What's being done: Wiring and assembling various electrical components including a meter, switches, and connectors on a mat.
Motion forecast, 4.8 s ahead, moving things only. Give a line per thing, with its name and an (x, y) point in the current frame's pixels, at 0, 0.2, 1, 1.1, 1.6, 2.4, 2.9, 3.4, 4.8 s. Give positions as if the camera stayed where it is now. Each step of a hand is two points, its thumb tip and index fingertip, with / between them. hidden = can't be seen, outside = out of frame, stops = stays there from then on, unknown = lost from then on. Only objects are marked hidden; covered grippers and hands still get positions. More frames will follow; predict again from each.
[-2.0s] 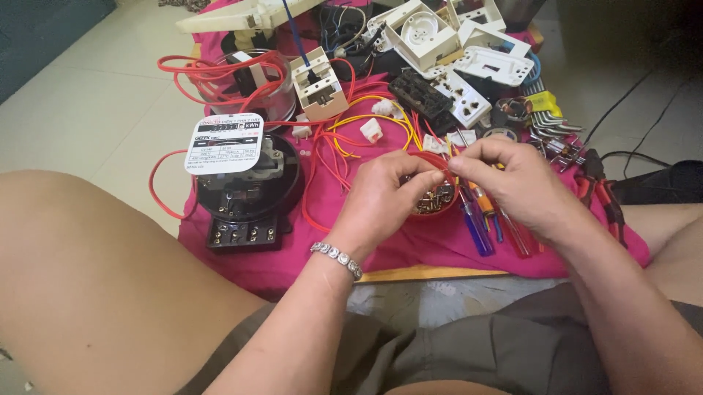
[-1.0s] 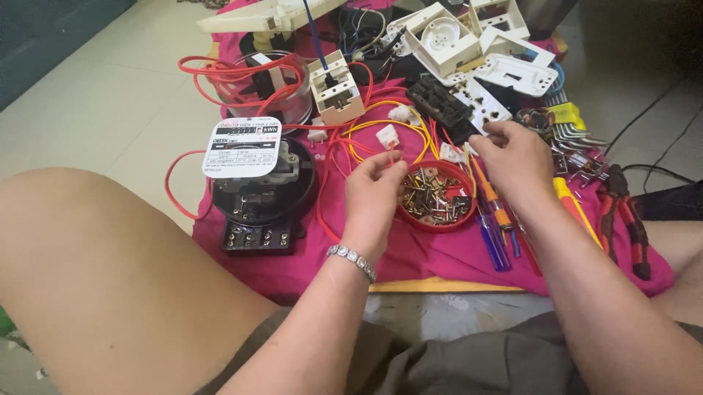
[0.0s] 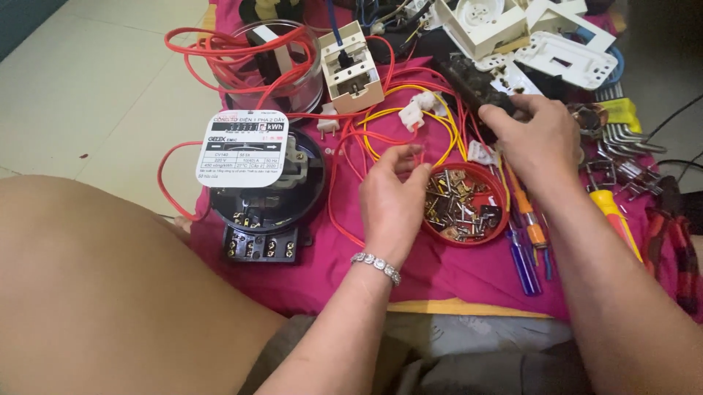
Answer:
black socket block: (476, 86) (477, 109) (463, 155) (441, 166) (383, 143) (373, 146) (380, 149) (380, 146) (385, 144)
red-handled long screwdriver: (539, 231) (539, 231) (539, 231) (539, 231) (539, 231) (544, 211) (542, 222) (530, 239) (545, 249)
red wire: (335, 219) (333, 216) (388, 238) stops
left hand: (424, 170)/(419, 152) (408, 165)/(406, 156) (380, 144)/(394, 156) (385, 125)/(396, 148) (390, 146)/(375, 141) (361, 138)/(365, 144) (369, 152)/(371, 139) (382, 153)/(369, 138) (386, 158)/(374, 132)
right hand: (487, 111)/(518, 105) (494, 137)/(517, 125) (490, 188)/(494, 159) (475, 202)/(482, 158) (504, 195)/(511, 185) (529, 211)/(525, 191) (495, 232)/(485, 203) (483, 241)/(471, 208) (491, 231)/(475, 199)

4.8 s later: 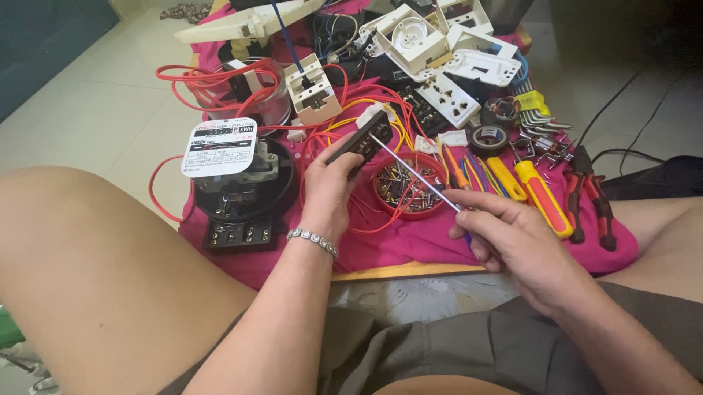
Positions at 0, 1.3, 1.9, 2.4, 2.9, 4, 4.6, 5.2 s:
left hand: (365, 156)/(354, 132) (357, 159)/(356, 134) (356, 160)/(355, 135) (357, 159)/(356, 134) (356, 158)/(356, 133) (356, 158)/(355, 132) (347, 147)/(348, 134) (350, 149)/(351, 137)
right hand: (465, 219)/(451, 190) (471, 214)/(447, 197) (471, 213)/(448, 197) (471, 212)/(449, 196) (468, 217)/(449, 196) (470, 223)/(463, 193) (472, 220)/(462, 196) (477, 210)/(460, 195)

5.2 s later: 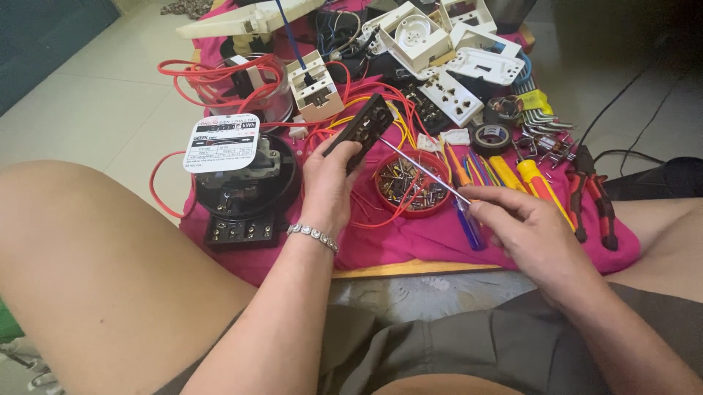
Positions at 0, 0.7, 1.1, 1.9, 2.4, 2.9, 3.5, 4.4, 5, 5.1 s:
black socket block: (359, 133) (356, 132) (362, 135) (423, 134) (466, 146) (448, 134) (453, 141) (447, 141) (427, 154) (427, 157)
red-handled long screwdriver: (459, 195) (465, 195) (510, 190) hidden hidden hidden hidden hidden hidden hidden
red wire: (366, 226) (366, 226) (366, 226) (366, 226) (331, 221) (331, 218) (327, 217) (325, 215) stops
left hand: (351, 147)/(353, 135) (349, 143)/(351, 130) (339, 135)/(350, 133) (424, 139)/(405, 131) (430, 184)/(420, 167) (428, 165)/(434, 151) (425, 166)/(431, 144) (415, 163)/(425, 150) (413, 154)/(411, 140) (406, 157)/(404, 140)
right hand: (478, 210)/(462, 194) (474, 226)/(467, 195) (515, 204)/(515, 182) (438, 159)/(438, 155) (489, 157)/(482, 158) (475, 160)/(463, 159) (468, 174)/(457, 170) (463, 179)/(456, 175) (462, 168)/(449, 159) (460, 165)/(448, 153)

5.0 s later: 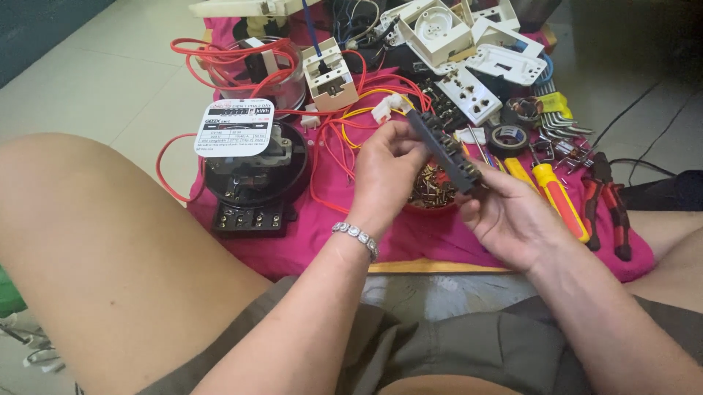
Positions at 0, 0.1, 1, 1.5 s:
left hand: (430, 150)/(428, 135) (422, 153)/(421, 135) (423, 134)/(423, 141) (429, 144)/(437, 149)
right hand: (479, 167)/(466, 157) (478, 164)/(465, 151) (471, 161)/(463, 146) (464, 116)/(453, 103)

